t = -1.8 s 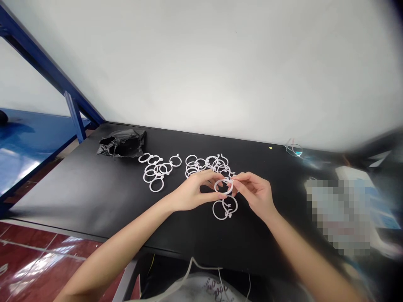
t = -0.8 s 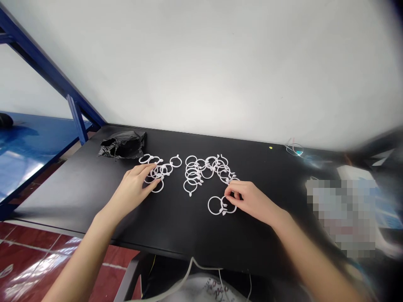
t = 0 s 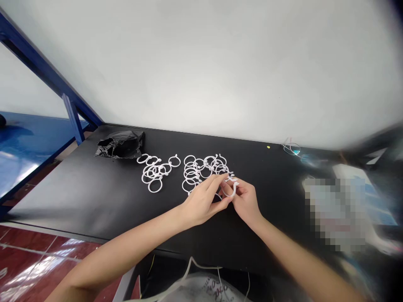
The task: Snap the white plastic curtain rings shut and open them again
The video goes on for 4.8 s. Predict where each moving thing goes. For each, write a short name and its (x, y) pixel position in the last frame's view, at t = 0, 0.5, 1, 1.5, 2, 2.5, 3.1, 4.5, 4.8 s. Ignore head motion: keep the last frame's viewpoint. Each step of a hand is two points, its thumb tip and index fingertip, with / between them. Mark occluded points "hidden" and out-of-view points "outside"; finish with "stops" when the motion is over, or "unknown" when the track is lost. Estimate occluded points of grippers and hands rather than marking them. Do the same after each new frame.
white plastic curtain ring: (228, 189) (218, 185) (189, 174) (153, 172) hidden hidden hidden hidden hidden
white plastic curtain ring: (216, 208) (216, 208) (216, 208) (211, 196) (217, 191) (185, 180) (157, 170) hidden hidden
white plastic curtain ring: hidden hidden hidden (233, 183) (233, 183) (233, 183) (235, 186) (206, 182) (157, 171)
left hand: (230, 197)/(232, 177) (219, 194)/(226, 182) (191, 182)/(194, 166) (160, 175)/(160, 159) (227, 191)/(215, 194) (213, 189)/(207, 196) (166, 168)/(165, 170) (211, 191)/(213, 176) (162, 171)/(163, 161)
right hand: (220, 185)/(224, 193) (230, 184)/(228, 184) (222, 196)/(220, 182) (220, 201)/(217, 201) (217, 196)/(218, 197) (216, 206)/(214, 197) (234, 193)/(233, 182) (226, 193)/(224, 180) (227, 190)/(224, 181)

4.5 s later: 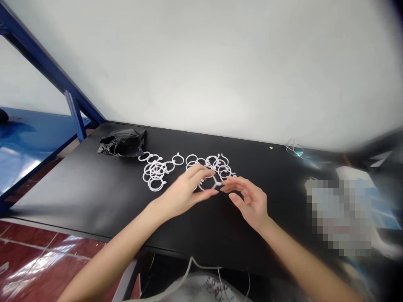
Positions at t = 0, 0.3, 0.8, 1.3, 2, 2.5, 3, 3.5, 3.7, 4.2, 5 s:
white plastic curtain ring: (209, 182) (159, 170) hidden hidden hidden hidden hidden hidden hidden hidden hidden
white plastic curtain ring: (193, 177) (193, 177) (192, 177) (206, 181) (219, 199) (165, 168) hidden hidden hidden hidden hidden
white plastic curtain ring: (190, 185) (190, 185) (190, 185) (190, 185) (190, 185) (190, 185) (190, 185) (184, 187) (186, 192) (200, 197) (206, 192)
left hand: (214, 191)/(215, 176) (164, 170)/(165, 159) (187, 182)/(192, 176) (203, 187)/(207, 189) (221, 205)/(214, 203) (173, 167)/(170, 165) (192, 194)/(190, 192) (194, 187)/(185, 192) (196, 196)/(191, 193) (196, 202)/(194, 207) (211, 190)/(206, 192)
right hand: (228, 193)/(227, 180) (230, 191)/(227, 181) (229, 190)/(226, 185) (226, 191)/(223, 181) (221, 203)/(219, 206) (225, 195)/(224, 182) (224, 194)/(220, 188) (224, 192)/(219, 190) (223, 193)/(219, 191) (217, 196)/(213, 187) (227, 187)/(217, 186)

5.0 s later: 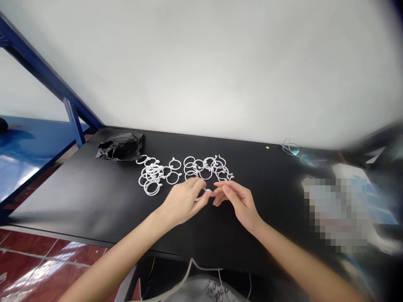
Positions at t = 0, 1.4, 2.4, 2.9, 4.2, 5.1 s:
white plastic curtain ring: (191, 176) (199, 182) (197, 188) (174, 176) hidden hidden
white plastic curtain ring: hidden hidden (223, 176) (222, 176) (211, 186) hidden
left hand: (209, 191)/(204, 193) (203, 189)/(200, 191) (201, 192)/(206, 183) (179, 178)/(184, 170) (218, 196)/(221, 183) (211, 196)/(211, 175)
right hand: (224, 188)/(214, 187) (218, 190)/(216, 185) (221, 188)/(220, 185) (230, 180)/(226, 178) (223, 190)/(221, 188) (223, 184)/(226, 185)

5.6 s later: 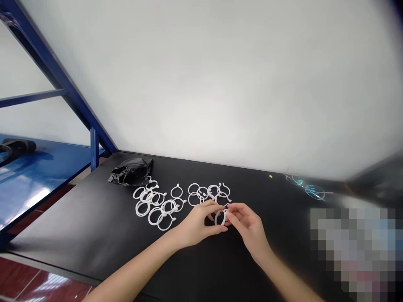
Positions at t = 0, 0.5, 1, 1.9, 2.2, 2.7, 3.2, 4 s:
white plastic curtain ring: (221, 218) (218, 222) (175, 199) hidden hidden hidden hidden hidden
white plastic curtain ring: (194, 200) (194, 200) (194, 200) (217, 226) (219, 229) (212, 223) (176, 192) hidden
white plastic curtain ring: (194, 189) (194, 189) (194, 189) (194, 189) (194, 189) (194, 189) (194, 189) (215, 221)
left hand: (228, 230)/(230, 213) (226, 232)/(228, 220) (184, 205)/(187, 194) (220, 233)/(221, 234) (223, 245)/(228, 225) (216, 233)/(220, 219) (186, 197)/(181, 186) (221, 237)/(220, 216)
right hand: (229, 213)/(227, 211) (227, 219)/(226, 222) (235, 209)/(230, 212) (223, 229)/(219, 226) (224, 226)/(221, 226) (225, 225)/(220, 222) (228, 219)/(223, 214) (223, 225)/(219, 220)

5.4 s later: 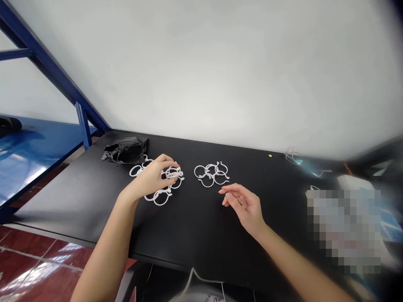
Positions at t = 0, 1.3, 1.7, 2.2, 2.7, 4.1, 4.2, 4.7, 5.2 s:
white plastic curtain ring: (207, 180) (217, 187) (222, 184) (227, 179) (219, 193) (173, 173) (174, 171) hidden hidden
white plastic curtain ring: hidden hidden (191, 180) (191, 180) (191, 180) (191, 180) (191, 180) (194, 181) (209, 199)
left hand: (180, 178)/(180, 169) (214, 183)/(216, 190) (206, 245)/(200, 223) (194, 165)/(216, 176) (203, 173)/(226, 188) (178, 175)/(178, 168) (183, 176)/(184, 167) (201, 186)/(200, 188) (218, 206)/(217, 189)
right hand: (227, 195)/(222, 191) (221, 199)/(223, 190) (229, 195)/(226, 190) (234, 188)/(234, 181) (228, 198)/(226, 195) (234, 178)/(223, 181) (234, 178)/(224, 181) (231, 181)/(222, 184) (213, 209)/(207, 207)

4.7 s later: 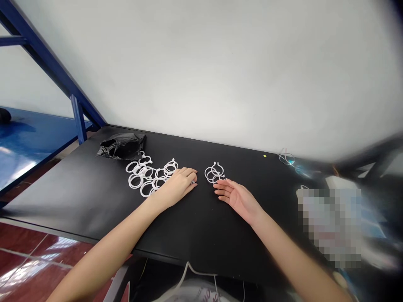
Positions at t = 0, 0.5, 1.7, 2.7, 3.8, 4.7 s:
white plastic curtain ring: (191, 178) (205, 195) (190, 182) (185, 182) hidden hidden
white plastic curtain ring: hidden (219, 182) (222, 182) (206, 201) hidden hidden
white plastic curtain ring: hidden hidden hidden (197, 177) (202, 181) (203, 219)
left hand: (198, 183)/(197, 185) (214, 202)/(214, 186) (200, 184)/(200, 175) (213, 206)/(213, 201) (206, 183)/(206, 186) (201, 217)/(205, 220)
right hand: (227, 178)/(218, 181) (209, 205)/(203, 202) (225, 188)/(223, 192) (214, 209)/(211, 210) (221, 192)/(221, 181) (208, 226)/(204, 228)

